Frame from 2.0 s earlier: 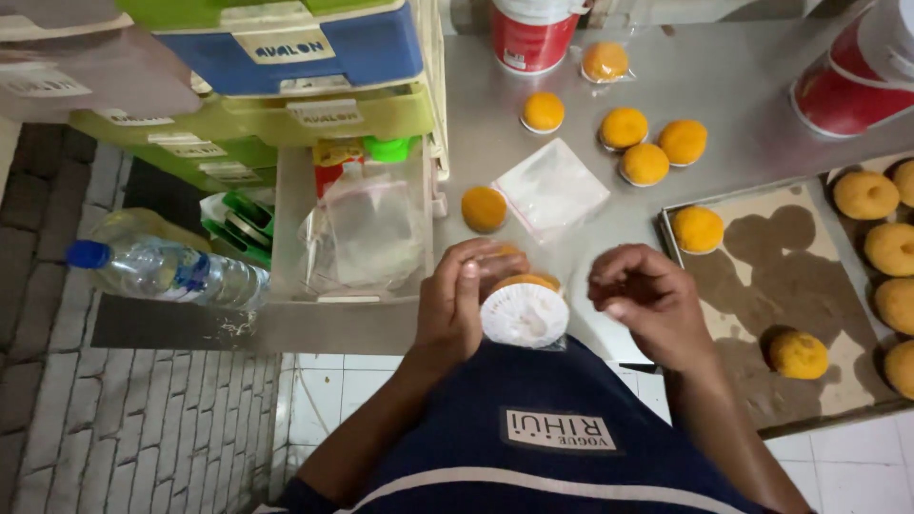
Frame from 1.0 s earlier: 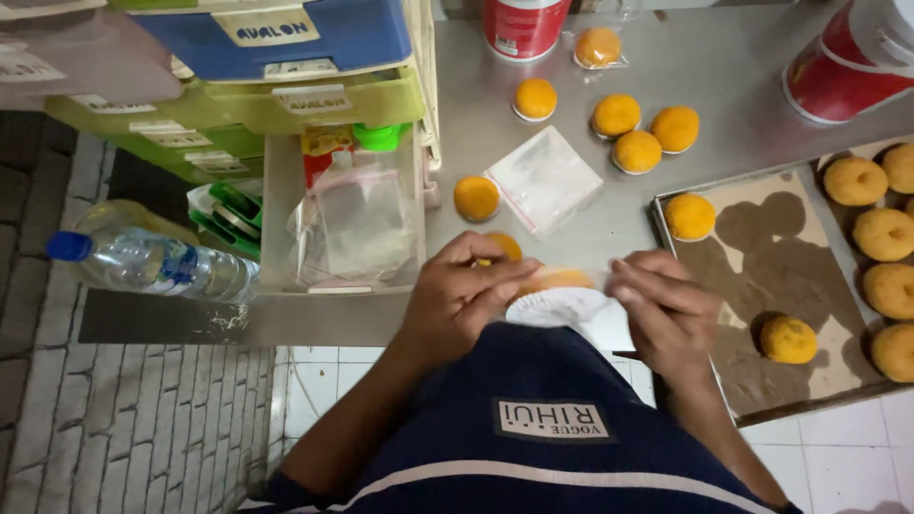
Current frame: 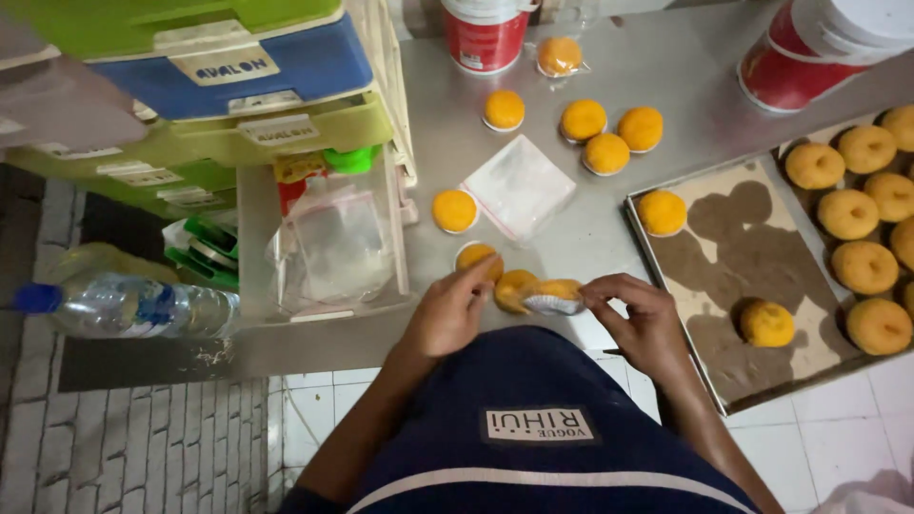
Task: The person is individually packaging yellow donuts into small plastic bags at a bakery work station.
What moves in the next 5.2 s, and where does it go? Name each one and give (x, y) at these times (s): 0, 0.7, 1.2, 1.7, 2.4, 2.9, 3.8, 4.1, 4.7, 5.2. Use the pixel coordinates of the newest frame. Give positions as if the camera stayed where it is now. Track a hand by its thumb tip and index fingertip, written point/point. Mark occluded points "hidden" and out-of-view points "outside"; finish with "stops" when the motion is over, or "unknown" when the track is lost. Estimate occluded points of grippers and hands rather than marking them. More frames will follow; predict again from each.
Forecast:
yellow donut in clear bag: (553, 297) (598, 204) stops
small clear plastic bag: hidden hidden hidden (331, 249) (329, 226) (443, 293) (498, 290) (513, 278) (510, 278) (518, 280)
left hand: (488, 296)/(494, 260) (370, 268)/(367, 254) (339, 252)/(340, 260) (351, 255)/(339, 270) (317, 193)/(303, 201) (451, 292)/(430, 247) (481, 316)/(447, 217) (500, 293)/(506, 263) (499, 294)/(494, 237) (511, 297)/(514, 246)
right hand: (587, 301)/(584, 294) (563, 307)/(554, 299) (562, 293)/(550, 284) (499, 281)/(490, 272) (541, 289)/(547, 248) (487, 296)/(499, 307) (543, 279)/(538, 272) (544, 271)/(529, 262) (521, 293)/(515, 277) (537, 304)/(523, 255)

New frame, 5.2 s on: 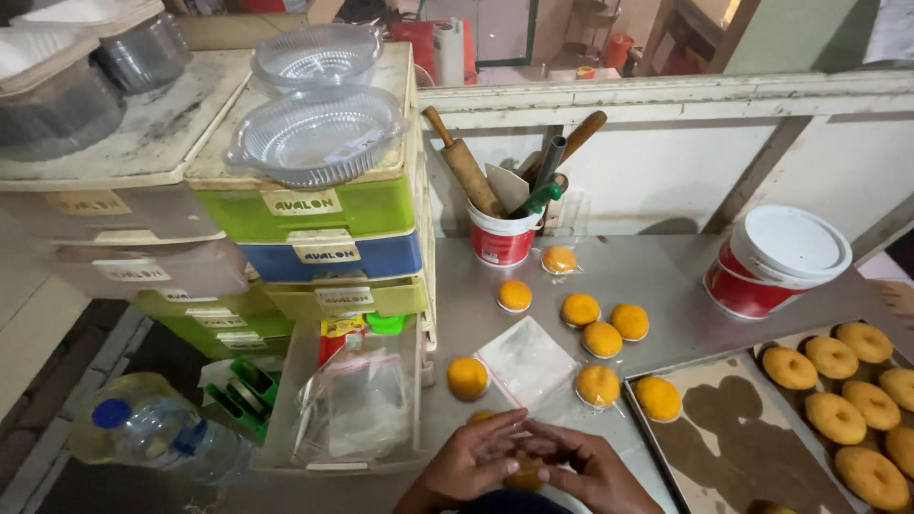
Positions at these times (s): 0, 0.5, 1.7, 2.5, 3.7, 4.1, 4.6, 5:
yellow donut in paper cup: (524, 471) (524, 471) (524, 471) (524, 471) (565, 449) (560, 424) (527, 411) (520, 403)
small clear plastic bag: (523, 445) (522, 431) (529, 436) (417, 417) (482, 399) (506, 392) (504, 396) (502, 388)
left hand: (516, 463)/(520, 412) (507, 455)/(507, 402) (501, 408)/(522, 371) (384, 379)/(397, 365) (437, 352)/(457, 338) (462, 367)/(479, 342) (533, 409)/(487, 361) (533, 409)/(490, 359)
right hand: (540, 472)/(528, 421) (560, 436)/(531, 422) (499, 510)/(497, 444) (611, 438)/(611, 428) (586, 449)/(568, 445) (582, 422)/(552, 417) (547, 424)/(541, 419) (561, 459)/(549, 427)

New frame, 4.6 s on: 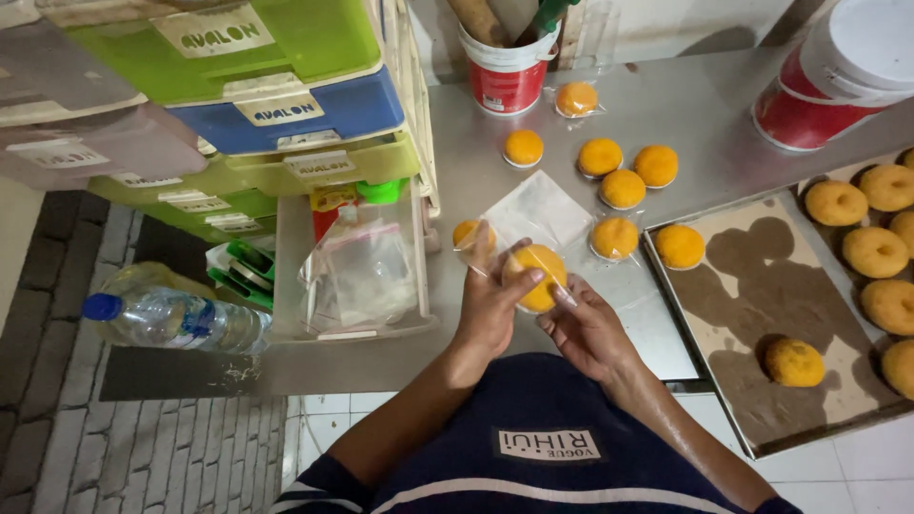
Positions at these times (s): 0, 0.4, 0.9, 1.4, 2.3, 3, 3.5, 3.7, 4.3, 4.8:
yellow donut in paper cup: (536, 277) (528, 269) (511, 256) (531, 288) (518, 319) (466, 319) (480, 335) (499, 332) (523, 356) (539, 290)
small clear plastic bag: (511, 263) (508, 255) (513, 262) (535, 295) (524, 329) (482, 326) (515, 340) (518, 334) (549, 382) (546, 297)
left hand: (543, 276)/(491, 227) (542, 275)/(494, 225) (528, 281)/(533, 276) (504, 271)/(527, 268) (497, 299)/(507, 271) (444, 304)/(439, 265) (477, 303)/(481, 271) (491, 321)/(502, 291) (489, 343)/(483, 352) (482, 303)/(494, 307)
right hand: (557, 288)/(552, 282) (572, 322)/(559, 292) (592, 305)/(583, 296) (544, 321)/(532, 275) (511, 285)/(513, 273) (630, 315)/(617, 298) (547, 314)/(552, 312) (566, 310)/(575, 310) (640, 350)/(636, 359) (574, 338)/(590, 311)

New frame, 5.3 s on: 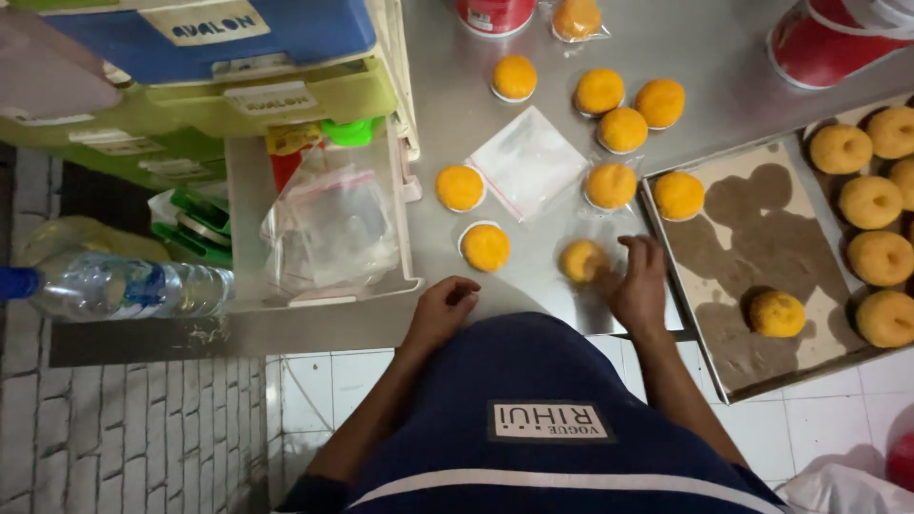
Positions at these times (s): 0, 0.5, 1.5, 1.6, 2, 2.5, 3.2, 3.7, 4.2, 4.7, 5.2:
small clear plastic bag: hidden hidden (319, 231) (363, 243) (480, 282) (523, 307) (518, 267) (593, 264) (498, 260) (525, 268) (469, 249)
left hand: (477, 297)/(480, 285) (343, 256)/(333, 234) (350, 237)/(358, 206) (399, 270)/(415, 240) (490, 299)/(446, 240) (525, 310)/(525, 308) (529, 298)/(518, 244) (561, 368)/(541, 332) (437, 253)/(421, 170) (476, 305)/(468, 180) (423, 242)/(441, 198)
right hand: (597, 269)/(622, 241) (550, 253)/(546, 239) (530, 292)/(532, 240) (515, 321)/(527, 214) (518, 288)/(512, 279) (546, 306)/(545, 301) (520, 293)/(501, 256) (575, 279)/(554, 225) (501, 300)/(468, 269) (496, 303)/(482, 290) (500, 311)/(480, 271)

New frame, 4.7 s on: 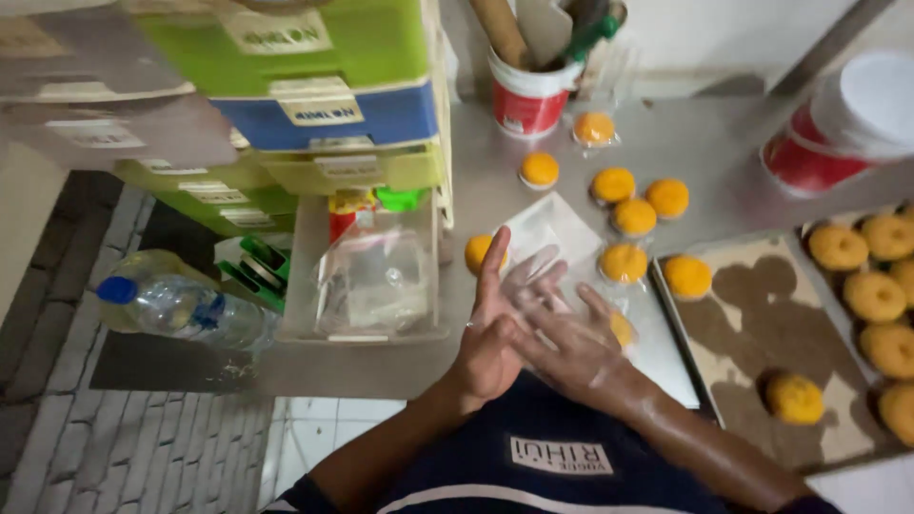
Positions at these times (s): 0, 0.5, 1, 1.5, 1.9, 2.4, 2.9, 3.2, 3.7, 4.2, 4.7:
yellow donut in paper cup: hidden hidden (504, 307) (511, 326) (542, 304) (535, 313) (532, 319) (538, 306) (560, 297) (557, 312) (537, 313)
small clear plastic bag: (550, 311) (501, 293) (408, 328) (407, 340) (454, 325) (451, 331) (454, 332) (448, 273) (489, 268) (481, 279) (514, 288)
left hand: (510, 327)/(505, 235) (466, 280)/(483, 247) (356, 310)/(364, 280) (356, 321)/(363, 293) (404, 297)/(413, 273) (405, 303)/(414, 278) (404, 300)/(414, 279) (393, 245)/(406, 225) (436, 246)/(446, 227) (417, 257)/(435, 230) (464, 272)/(471, 239)
right hand: (522, 346)/(510, 333) (525, 354)/(509, 317) (516, 324)/(507, 274) (507, 351)/(510, 304) (544, 317)/(549, 297) (546, 310)/(537, 308) (539, 314)/(535, 316) (557, 304)/(541, 296) (587, 301)/(561, 289) (579, 305)/(554, 304) (564, 312)/(545, 296)

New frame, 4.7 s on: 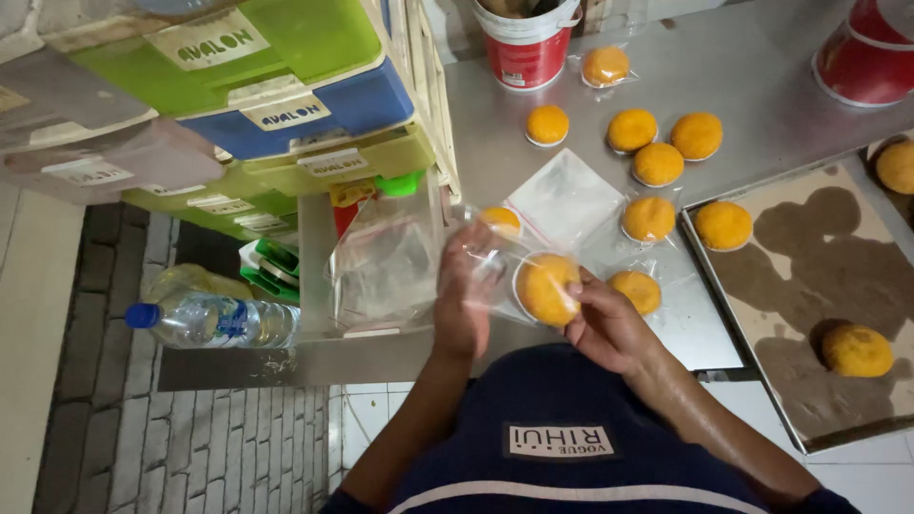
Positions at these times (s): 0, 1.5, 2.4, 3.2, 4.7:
yellow donut in paper cup: (548, 288) (522, 287) (549, 332) (532, 340) (548, 343)
small clear plastic bag: (514, 271) (520, 302) (549, 334) (534, 341) (548, 338)
left hand: (457, 263)/(465, 223) (534, 300)/(538, 280) (514, 285)/(533, 256) (526, 321)/(542, 306) (503, 311)/(520, 282)
right hand: (575, 287)/(555, 270) (548, 311)/(536, 270) (579, 279)/(567, 312) (528, 302)/(543, 310) (595, 313)/(596, 276)

